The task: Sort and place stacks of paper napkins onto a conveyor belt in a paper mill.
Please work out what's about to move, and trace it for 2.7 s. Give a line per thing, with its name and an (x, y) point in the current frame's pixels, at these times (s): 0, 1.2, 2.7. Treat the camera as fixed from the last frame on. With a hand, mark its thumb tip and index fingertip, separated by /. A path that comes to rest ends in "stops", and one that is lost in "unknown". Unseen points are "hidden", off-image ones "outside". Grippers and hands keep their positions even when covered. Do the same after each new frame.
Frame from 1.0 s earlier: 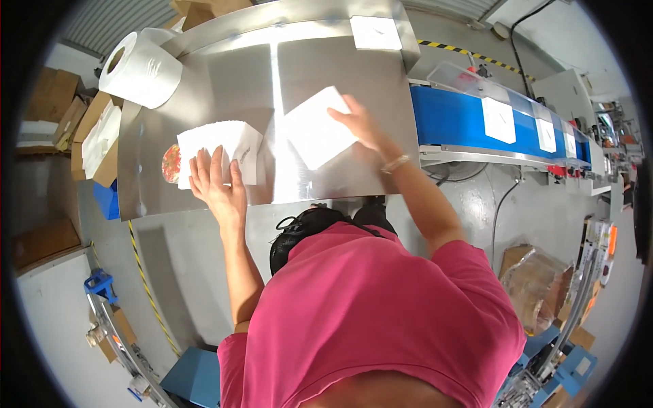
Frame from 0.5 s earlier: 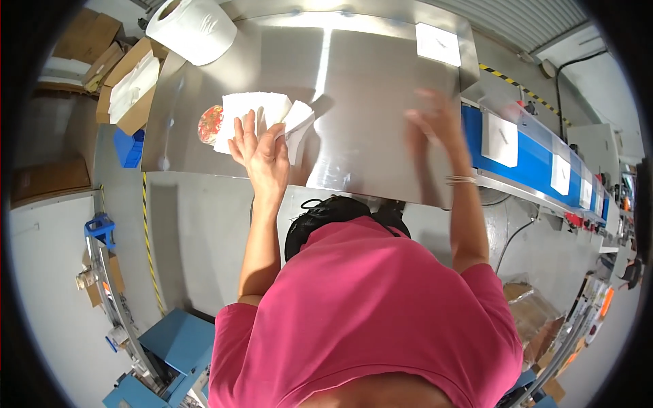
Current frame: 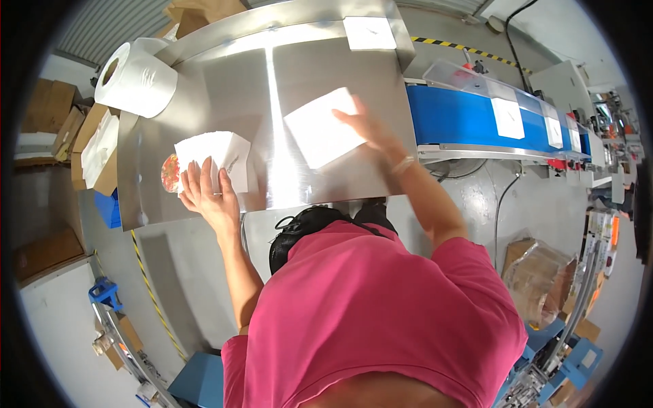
white napkin stack: (324, 128) (516, 116) (516, 116)
white napkin stack: hidden (418, 104) (555, 130)
bunch of white napkin stacks: (213, 160) (206, 167) (340, 139)
left hand: (223, 173)/(207, 160) (211, 176)/(202, 163) (341, 161)/(338, 142)
right hand: (333, 111)/(334, 105) (432, 100)/(442, 96) (469, 104)/(483, 96)

